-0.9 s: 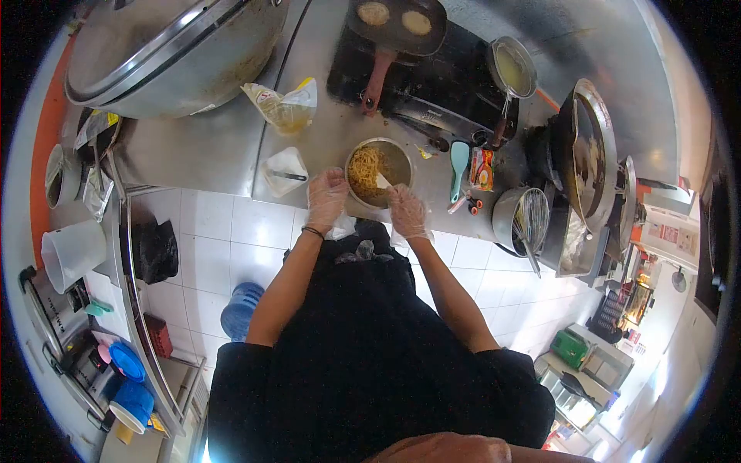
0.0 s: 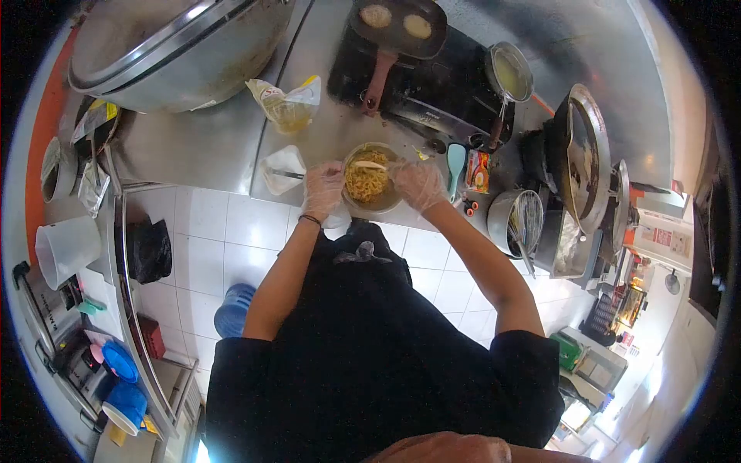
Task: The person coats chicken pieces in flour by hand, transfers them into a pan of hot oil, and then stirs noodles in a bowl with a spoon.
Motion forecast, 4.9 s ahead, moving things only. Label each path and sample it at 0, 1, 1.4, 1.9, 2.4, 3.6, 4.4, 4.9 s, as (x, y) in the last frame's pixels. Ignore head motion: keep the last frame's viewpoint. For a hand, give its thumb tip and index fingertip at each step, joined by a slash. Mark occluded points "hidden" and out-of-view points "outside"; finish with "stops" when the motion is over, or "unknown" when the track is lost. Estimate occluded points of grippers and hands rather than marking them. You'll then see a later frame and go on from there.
white plastic spoon: (376, 167) (380, 174) (394, 176) (387, 172) (387, 169) (397, 165) (378, 153) (363, 152)
metal bowl of noodles: (374, 177) (376, 177) (379, 168) (376, 164) (373, 160) stops
left hand: (341, 174)/(341, 170) (345, 176)/(343, 176) (346, 174)/(346, 173) (344, 174)/(343, 169) (343, 171)/(341, 166) (335, 173)/(333, 163) (351, 188)/(348, 186) (339, 173)/(339, 169)
right hand: (404, 181)/(404, 174) (408, 183)/(408, 178) (406, 183)/(405, 181) (394, 176)/(394, 175) (394, 176)/(391, 176) (409, 170)/(400, 181) (398, 168)/(396, 162) (389, 155)/(389, 151)

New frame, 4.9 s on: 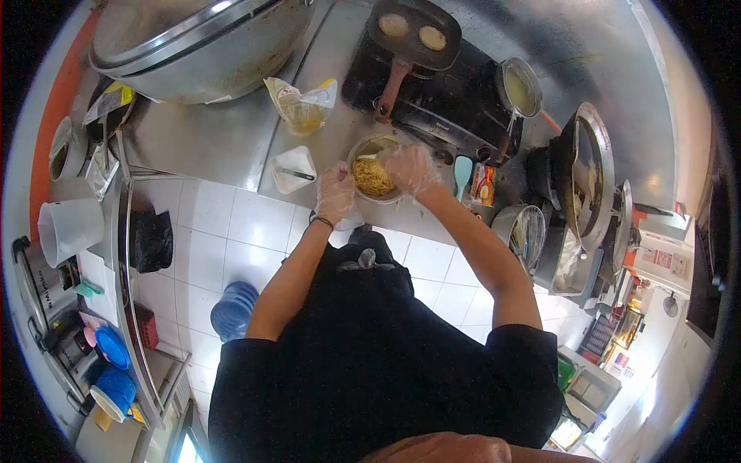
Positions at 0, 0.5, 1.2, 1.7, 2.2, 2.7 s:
white plastic spoon: (373, 157) (373, 163) (406, 174) (397, 178) (405, 175) (421, 199)
metal bowl of noodles: (379, 169) (378, 168) (384, 165) (385, 169) (384, 169) (407, 194)
left hand: (348, 176)/(348, 172) (346, 168)/(347, 165) (355, 162)/(353, 157) (354, 170)/(353, 165) (352, 173)/(351, 168) (375, 195)/(373, 189)
right hand: (398, 162)/(398, 158) (394, 164)/(393, 161) (427, 178)/(424, 177) (414, 187)/(405, 195) (418, 178)/(418, 178) (428, 215)/(426, 211)

